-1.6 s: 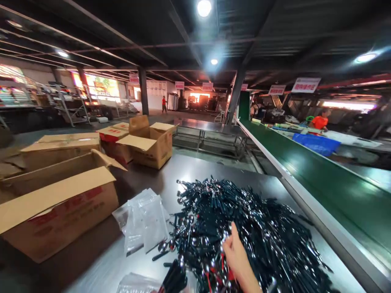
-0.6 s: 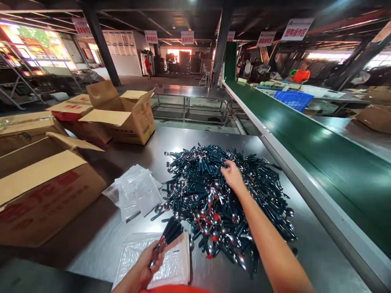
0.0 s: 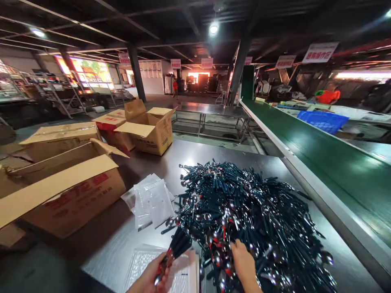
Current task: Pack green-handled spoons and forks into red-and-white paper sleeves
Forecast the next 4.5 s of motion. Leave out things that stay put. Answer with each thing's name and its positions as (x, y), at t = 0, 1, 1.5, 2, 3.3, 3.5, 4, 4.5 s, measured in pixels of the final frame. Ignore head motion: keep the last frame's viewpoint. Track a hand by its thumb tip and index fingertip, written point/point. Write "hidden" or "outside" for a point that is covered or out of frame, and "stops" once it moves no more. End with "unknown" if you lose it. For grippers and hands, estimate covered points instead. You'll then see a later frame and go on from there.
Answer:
bunch of green-handled spoons: (175, 251) (187, 236) (190, 239) hidden (185, 254) (188, 259) (194, 266) (197, 274)
left hand: (170, 249)/(170, 263) (185, 240)/(181, 257) (180, 244)/(183, 255) unknown

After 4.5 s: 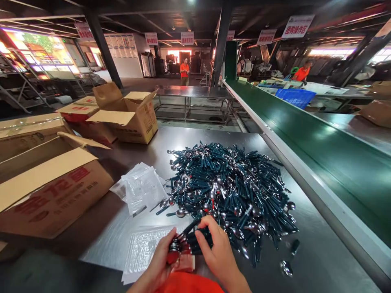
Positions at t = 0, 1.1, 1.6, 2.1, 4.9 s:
bunch of green-handled spoons: (190, 238) (209, 247) (211, 248) (219, 232) hidden
white padded sleeve: (157, 251) (157, 251) (164, 254) (172, 241) (229, 257)
right hand: (200, 230)/(200, 231) (219, 232)/(222, 238) (221, 240)/(223, 245) (228, 238)/(231, 235) (247, 244)/(236, 243)

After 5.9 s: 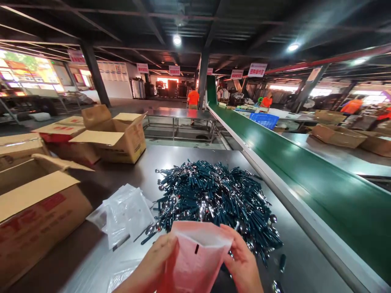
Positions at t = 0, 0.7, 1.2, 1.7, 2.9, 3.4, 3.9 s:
white padded sleeve: (194, 260) (187, 277) (193, 259) (136, 230) (133, 223) stops
bunch of green-handled spoons: hidden hidden hidden hidden (255, 215) (258, 217) (246, 216)
left hand: (176, 236)/(184, 243) (162, 254)/(176, 272) (171, 254)/(170, 228) (130, 199)/(130, 205) unknown
right hand: (225, 253)/(221, 229) (222, 263)/(213, 267) (209, 260)/(221, 252) (224, 236)/(228, 233) (251, 219)/(256, 214) (257, 221)/(257, 219) (250, 230)/(245, 222)

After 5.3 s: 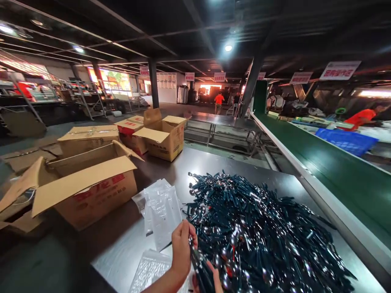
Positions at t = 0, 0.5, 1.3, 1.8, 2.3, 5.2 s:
bunch of green-handled spoons: (200, 267) (215, 268) (205, 274) (212, 281) (212, 288) (213, 273)
left hand: (191, 219)/(193, 236) (197, 241)/(204, 247) (202, 268)/(199, 283) (205, 272)/(202, 284) (204, 274)/(203, 288) (199, 265)/(200, 277)

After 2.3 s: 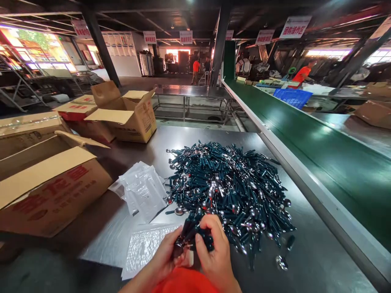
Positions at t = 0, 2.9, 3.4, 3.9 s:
bunch of green-handled spoons: (191, 234) (192, 223) (194, 231) (196, 234)
right hand: (202, 233)/(199, 231) (210, 227)/(212, 219) (205, 228)/(208, 233) (209, 230)/(207, 227)

